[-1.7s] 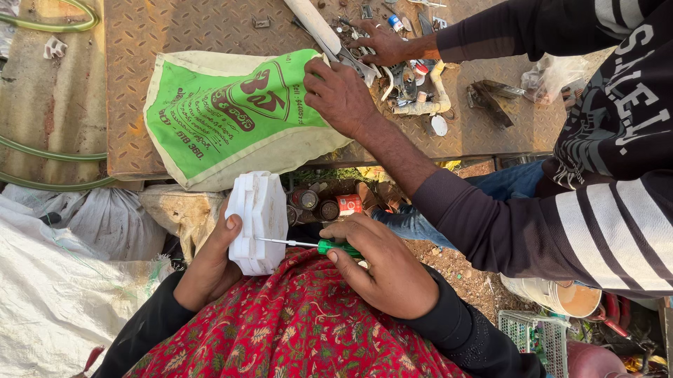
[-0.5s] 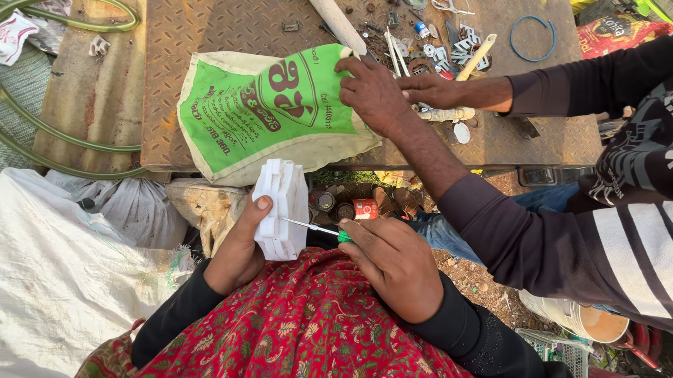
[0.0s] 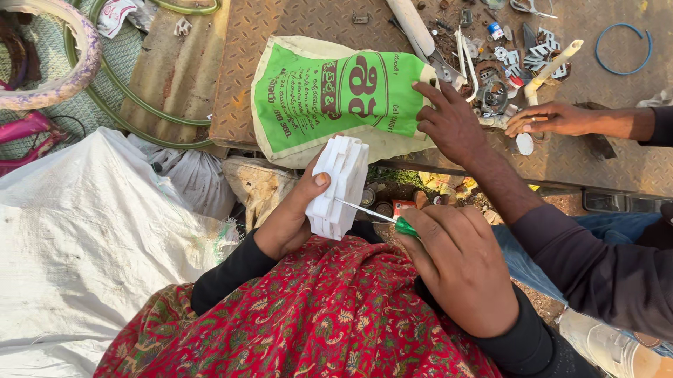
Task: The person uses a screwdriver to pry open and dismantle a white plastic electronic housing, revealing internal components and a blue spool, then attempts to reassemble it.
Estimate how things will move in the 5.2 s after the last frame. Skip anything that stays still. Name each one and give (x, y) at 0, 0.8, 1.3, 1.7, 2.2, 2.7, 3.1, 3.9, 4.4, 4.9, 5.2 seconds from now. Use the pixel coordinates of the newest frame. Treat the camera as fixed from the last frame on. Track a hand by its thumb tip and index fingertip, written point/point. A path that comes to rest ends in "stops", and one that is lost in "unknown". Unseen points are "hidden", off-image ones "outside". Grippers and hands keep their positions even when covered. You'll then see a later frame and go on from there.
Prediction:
white plastic reel housing: (338, 187) (291, 215) (241, 221) (189, 224) (127, 267) outside outside outside outside outside outside
green-handled screwdriver: (396, 222) (340, 275) (321, 276) (297, 272) (249, 288) outside outside outside outside outside outside
left hand: (322, 175)/(338, 142) (235, 225)/(290, 185) (194, 260)/(225, 156) (145, 295)/(159, 149) (83, 355)/(83, 194) outside outside outside outside outside outside
right hand: (407, 243)/(405, 213) (358, 294)/(354, 266) (339, 289)/(333, 267) (316, 291)/(304, 262) (270, 305)/(249, 272) outside outside outside outside outside outside

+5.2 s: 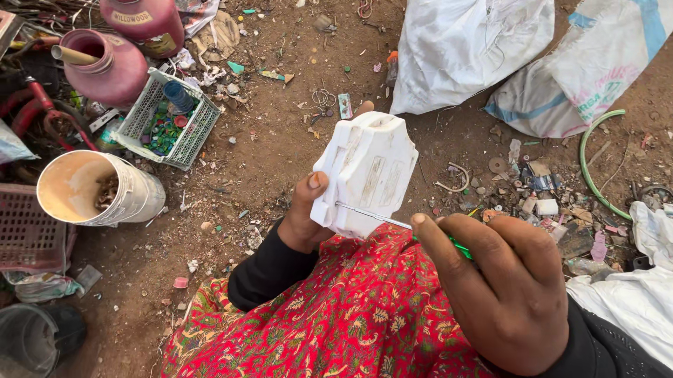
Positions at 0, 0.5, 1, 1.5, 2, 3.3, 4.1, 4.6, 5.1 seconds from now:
white plastic reel housing: (364, 174) (391, 187) (357, 175) (322, 156) (292, 139) (259, 24) outside outside outside
green-handled screwdriver: (416, 229) (459, 241) (425, 235) (370, 204) (329, 179) (325, 42) outside outside outside
left hand: (320, 178)/(366, 130) (342, 183)/(387, 147) (317, 187)/(350, 151) (276, 164)/(317, 131) (246, 145)/(291, 113) (252, 25)/outside outside outside outside
right hand: (449, 252)/(425, 222) (488, 276)/(461, 242) (448, 262)/(431, 224) (390, 233)/(373, 188) (352, 208)/(329, 163) (332, 51)/(326, 27) outside outside outside

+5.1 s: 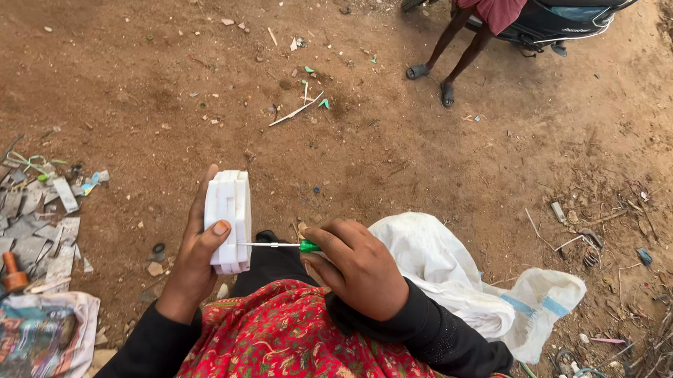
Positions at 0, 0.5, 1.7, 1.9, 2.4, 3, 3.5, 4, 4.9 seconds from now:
white plastic reel housing: (228, 220) (223, 108) outside (331, 16) (314, 70) (305, 44) (302, 23) outside outside
green-handled screwdriver: (301, 246) (292, 103) outside (335, 18) (290, 63) (271, 32) outside outside outside
left hand: (224, 227)/(213, 175) (223, 98)/(211, 72) outside (330, 2)/(354, 16) (317, 58)/(350, 84) (304, 29)/(342, 56) outside/(323, 42) outside/(332, 2) outside/(339, 1)
right hand: (310, 262)/(309, 234) (296, 118)/(299, 93) outside (327, 23)/(342, 17) (281, 62)/(299, 66) (263, 36)/(271, 27) outside outside outside

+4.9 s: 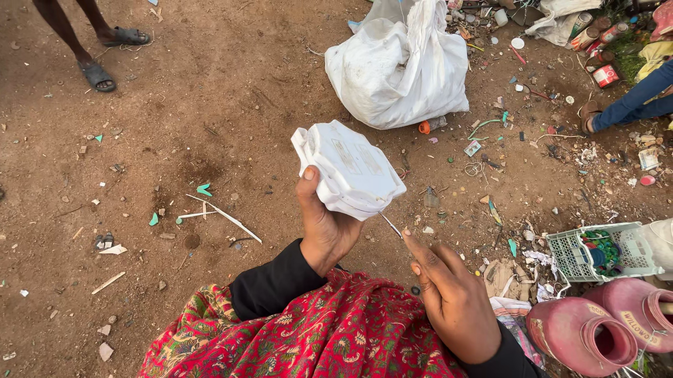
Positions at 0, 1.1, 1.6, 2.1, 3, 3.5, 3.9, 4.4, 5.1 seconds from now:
white plastic reel housing: (348, 170) (351, 165) (389, 182) (393, 230) (379, 245) (370, 244) (378, 237) (359, 193) (361, 184)
green-handled screwdriver: (412, 250) (419, 250) (430, 256) (444, 268) (445, 255) (448, 261) (456, 256) (439, 286) (428, 272)
left hand: (306, 171)/(343, 142) (312, 183)/(338, 137) (376, 212)/(356, 135) (349, 250)/(393, 188) (353, 240)/(411, 188) (306, 237)/(397, 182) (328, 210)/(409, 181) (289, 170)/(347, 154) (288, 153)/(361, 150)
right hand: (416, 270)/(409, 236) (417, 267)/(413, 233) (430, 270)/(433, 238) (438, 283)/(442, 247) (461, 290)/(442, 240) (457, 291)/(442, 229) (465, 287)/(447, 236) (450, 311)/(430, 270) (430, 291)/(418, 258)

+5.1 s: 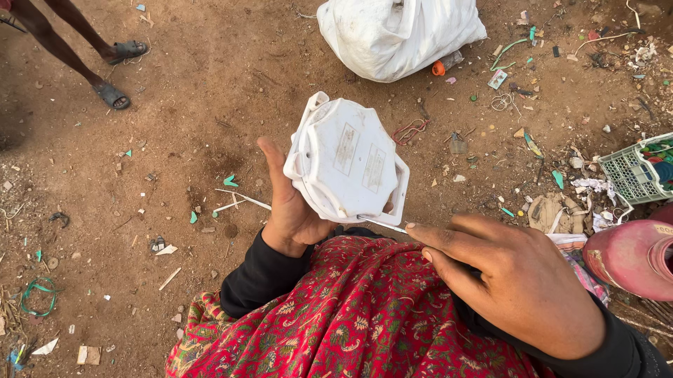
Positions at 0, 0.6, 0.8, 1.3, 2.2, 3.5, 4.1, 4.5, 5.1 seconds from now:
white plastic reel housing: (347, 160) (339, 155) (334, 151) (347, 126) (423, 99) (421, 110) (430, 110) (433, 105) (434, 111)
green-handled screwdriver: (426, 240) (405, 232) (400, 218) (443, 198) (594, 117) (560, 96) (596, 91) (599, 96) (625, 96)
left hand: (260, 144)/(343, 122) (330, 188)/(341, 130) (323, 178)/(339, 131) (326, 170)/(347, 107) (429, 157)/(400, 92) (448, 152)/(414, 97) (457, 151)/(417, 99) (463, 155)/(419, 98) (461, 166)/(420, 104)
right hand: (430, 261)/(414, 227) (414, 258)/(397, 229) (418, 255)/(384, 212) (439, 215)/(464, 179) (605, 128)/(640, 88) (566, 107)/(607, 43) (637, 87)/(649, 45) (651, 88)/(672, 57) outside

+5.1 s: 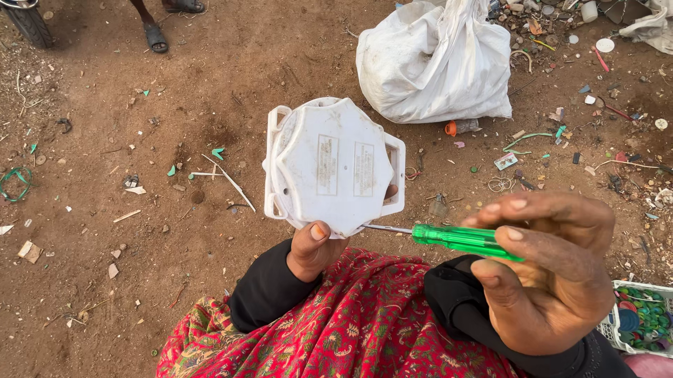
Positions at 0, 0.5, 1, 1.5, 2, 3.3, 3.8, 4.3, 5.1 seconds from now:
white plastic reel housing: (333, 168) (336, 167) (336, 168) (314, 165) (310, 169) (261, 171) (313, 155) (223, 138) (165, 128)
green-handled screwdriver: (440, 236) (446, 227) (444, 223) (416, 224) (411, 226) (355, 199) (388, 196) (249, 229) (234, 221)
left hand: (320, 230)/(336, 155) (323, 229)/(340, 157) (321, 226)/(340, 157) (300, 215)/(318, 145) (302, 206)/(310, 139) (263, 209)/(273, 144) (294, 212)/(329, 146) (182, 187)/(243, 125) (87, 170)/(174, 109)
right hand: (485, 257)/(507, 232) (487, 239)/(520, 211) (488, 238)/(515, 232) (453, 247)/(474, 224) (444, 245)/(464, 228) (383, 209)/(396, 170) (430, 197)/(456, 152) (266, 254)/(264, 213) (249, 248)/(230, 198)

